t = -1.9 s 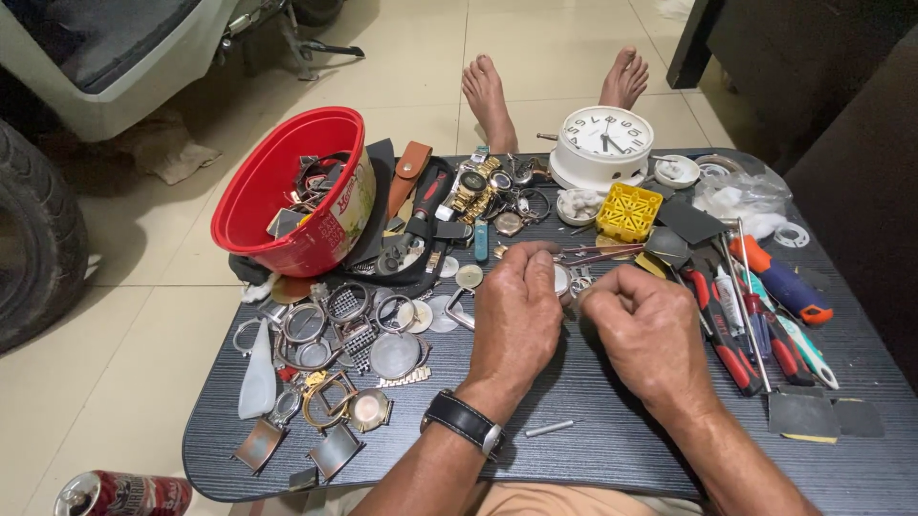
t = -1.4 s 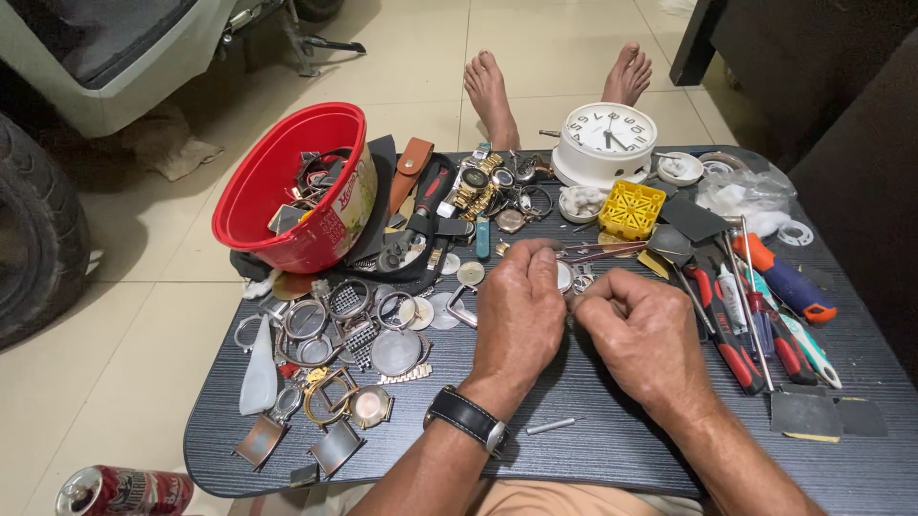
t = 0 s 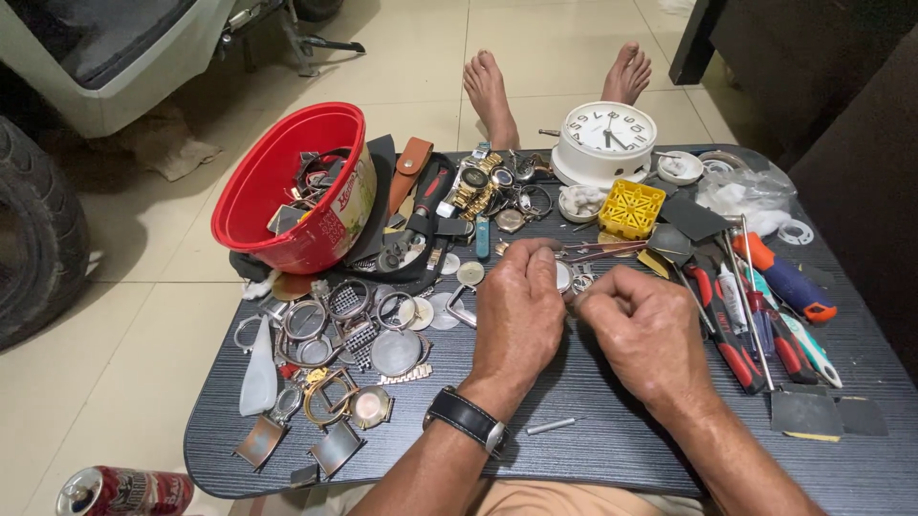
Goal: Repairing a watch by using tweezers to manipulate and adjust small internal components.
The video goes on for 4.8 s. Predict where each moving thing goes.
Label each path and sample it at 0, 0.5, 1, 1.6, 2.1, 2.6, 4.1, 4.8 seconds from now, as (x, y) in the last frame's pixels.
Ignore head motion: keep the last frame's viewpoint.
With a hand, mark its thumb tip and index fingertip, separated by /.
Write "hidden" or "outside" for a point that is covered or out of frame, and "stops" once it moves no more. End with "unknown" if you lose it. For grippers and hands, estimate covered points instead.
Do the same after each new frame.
left hand: (543, 257)/(559, 250) (540, 255)/(556, 248) (538, 255)/(555, 248) (540, 256)/(556, 244) (545, 254)/(559, 249) (537, 254)/(555, 248) (545, 268)/(546, 234) (545, 258)/(553, 249)

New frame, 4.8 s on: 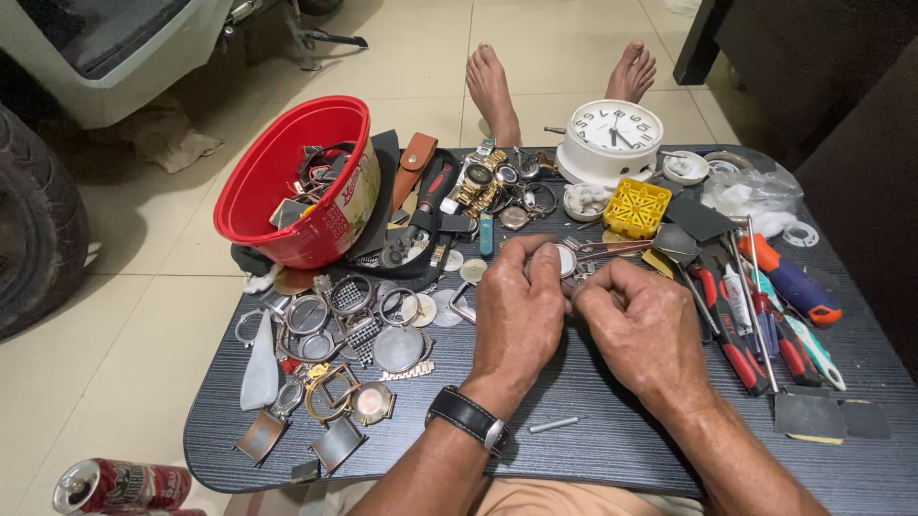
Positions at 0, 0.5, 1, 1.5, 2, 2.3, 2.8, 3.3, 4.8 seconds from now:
left hand: (546, 253)/(554, 244) (545, 249)/(556, 243) (547, 250)/(565, 247) (546, 252)/(563, 248) (543, 249)/(559, 245) (547, 254)/(555, 250) (551, 256)/(576, 254) (544, 249)/(560, 246) (549, 250)/(570, 249)
right hand: (587, 298)/(580, 301) (593, 290)/(584, 295) (599, 283)/(591, 290) (600, 287)/(587, 291) (598, 290)/(587, 294) (596, 291)/(587, 297) (603, 284)/(593, 290) (592, 299)/(582, 301) (601, 284)/(591, 291)

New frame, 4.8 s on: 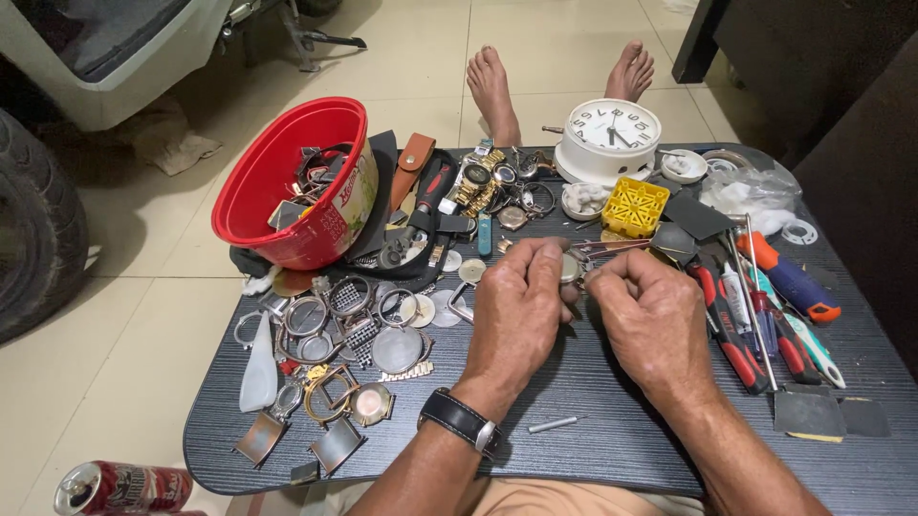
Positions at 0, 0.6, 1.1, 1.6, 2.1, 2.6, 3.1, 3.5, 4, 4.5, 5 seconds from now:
round silver watch case: (567, 268) (538, 257) (553, 262) (554, 264) (559, 266) (557, 264) (551, 265) (553, 266) (553, 262) (552, 259) (562, 262)
left hand: (548, 250)/(570, 249) (543, 249)/(532, 229) (554, 259)/(552, 236) (553, 262)/(553, 237) (559, 266)/(563, 239) (561, 265)/(559, 242) (552, 260)/(546, 242) (553, 260)/(550, 241) (552, 259)/(546, 240) (546, 259)/(552, 229) (562, 263)/(561, 243)

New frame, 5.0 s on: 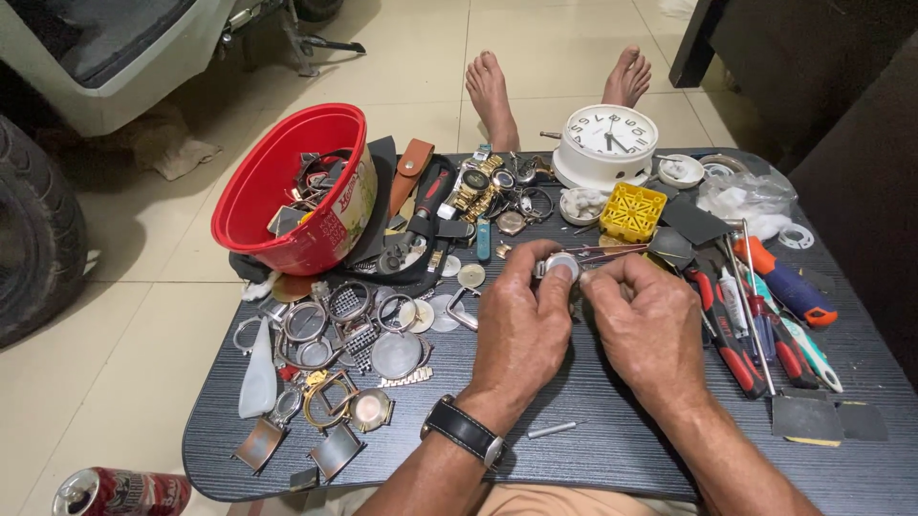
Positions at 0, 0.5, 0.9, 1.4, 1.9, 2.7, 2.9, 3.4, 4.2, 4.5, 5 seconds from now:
left hand: (561, 269)/(560, 249) (562, 271)/(567, 252) (566, 284)/(576, 260) (562, 275)/(565, 253) (561, 277)/(564, 256) (560, 272)/(566, 263) (555, 278)/(539, 228) (562, 279)/(548, 238) (557, 276)/(546, 238) (559, 281)/(550, 241) (559, 282)/(552, 243)

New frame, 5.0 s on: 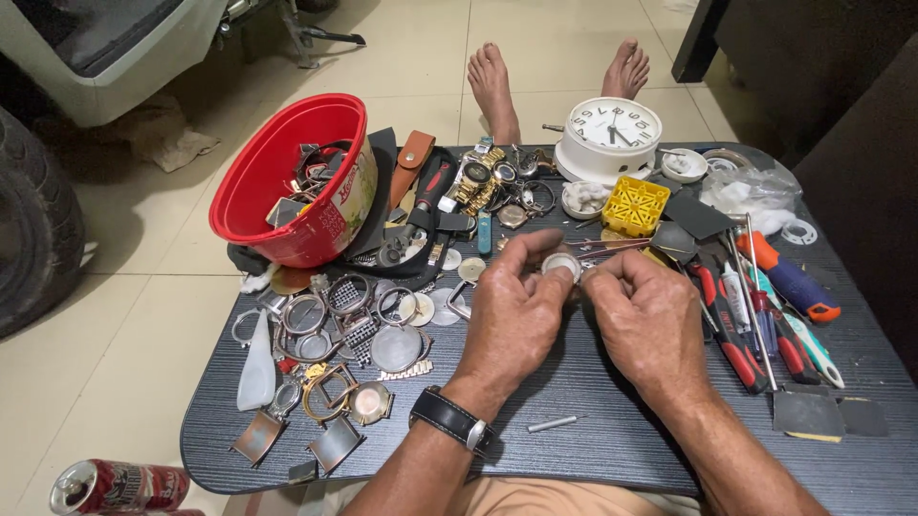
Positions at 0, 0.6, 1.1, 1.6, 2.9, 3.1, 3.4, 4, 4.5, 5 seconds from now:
round silver watch case: (561, 269) (561, 262) (564, 255) (553, 251) (555, 256) (550, 252) (552, 255) (555, 255) stops
left hand: (559, 275)/(553, 236) (564, 274)/(549, 235) (568, 271)/(549, 232) (555, 256)/(544, 226) (560, 259)/(541, 235) (556, 254)/(533, 234) (560, 255)/(537, 235) (559, 255)/(540, 235) (565, 254)/(550, 238) (568, 251)/(557, 229)

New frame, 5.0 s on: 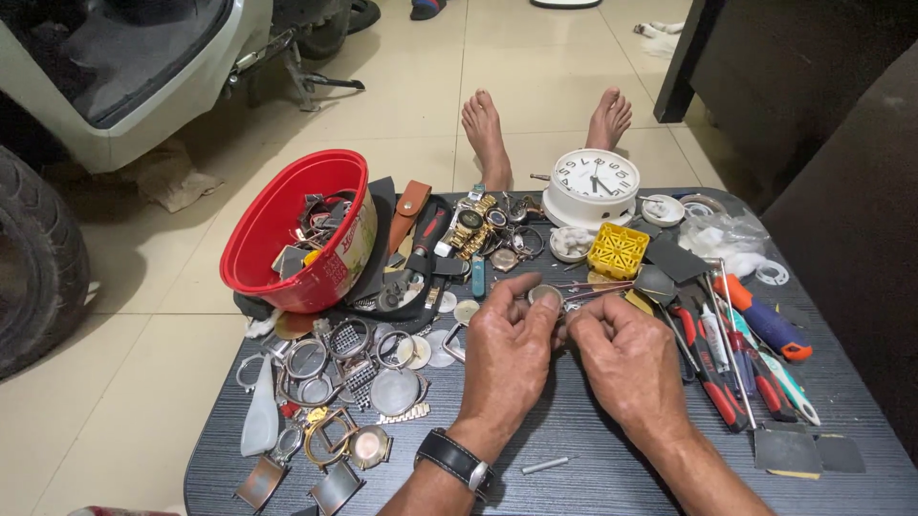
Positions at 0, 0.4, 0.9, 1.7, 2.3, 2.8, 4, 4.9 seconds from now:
left hand: (555, 304)/(546, 281) (557, 303)/(545, 279) (553, 301)/(539, 280) (547, 303)/(546, 276) (535, 303)/(543, 278) (545, 302)/(538, 288) (549, 290)/(527, 269) (538, 295)/(536, 297)
right hand: (580, 322)/(574, 341) (579, 324)/(575, 340) (580, 325)/(575, 343) (577, 322)/(567, 329) (584, 322)/(573, 328) (580, 322)/(577, 342) (592, 299)/(578, 302) (582, 319)/(578, 322)

